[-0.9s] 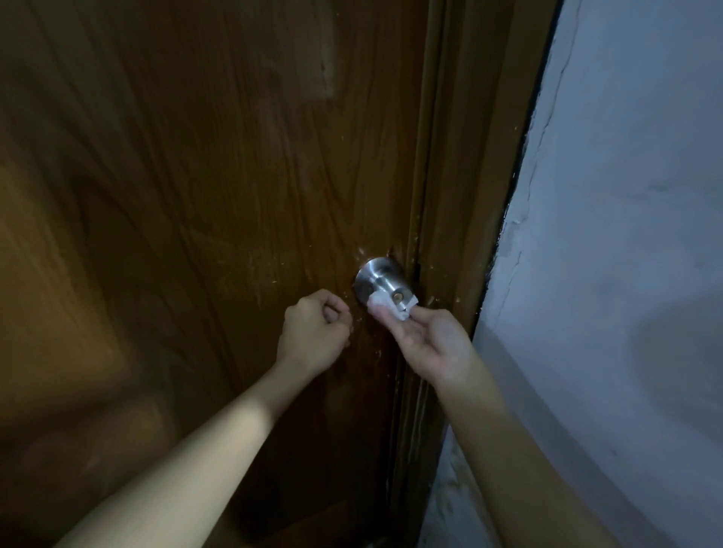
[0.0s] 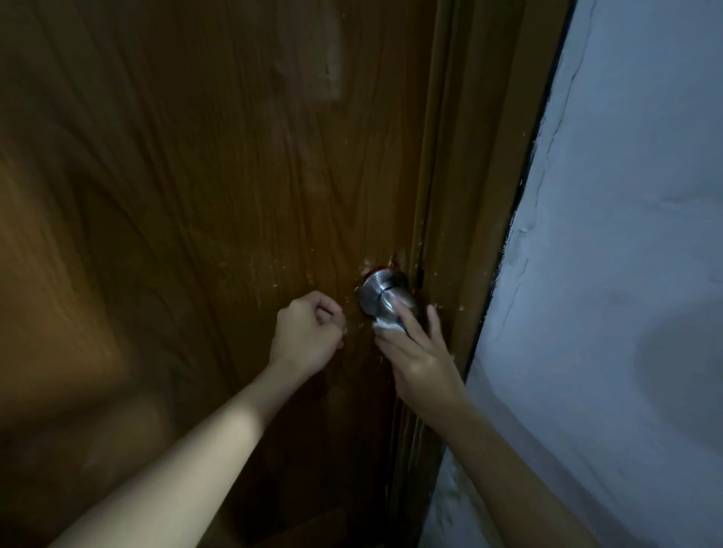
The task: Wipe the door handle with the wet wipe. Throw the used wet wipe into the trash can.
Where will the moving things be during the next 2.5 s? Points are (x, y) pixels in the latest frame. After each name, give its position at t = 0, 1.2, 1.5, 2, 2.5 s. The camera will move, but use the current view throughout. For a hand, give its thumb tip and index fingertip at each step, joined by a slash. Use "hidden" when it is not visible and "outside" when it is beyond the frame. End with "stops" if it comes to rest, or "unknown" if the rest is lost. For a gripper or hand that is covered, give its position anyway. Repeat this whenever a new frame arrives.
white wet wipe: (389, 324) (367, 363) (379, 392) outside hidden
left hand: (338, 315)/(346, 315) (380, 354)/(382, 342) (375, 374)/(383, 360) outside unknown
right hand: (399, 350)/(378, 334) (381, 352)/(369, 345) (391, 382)/(383, 367) outside unknown

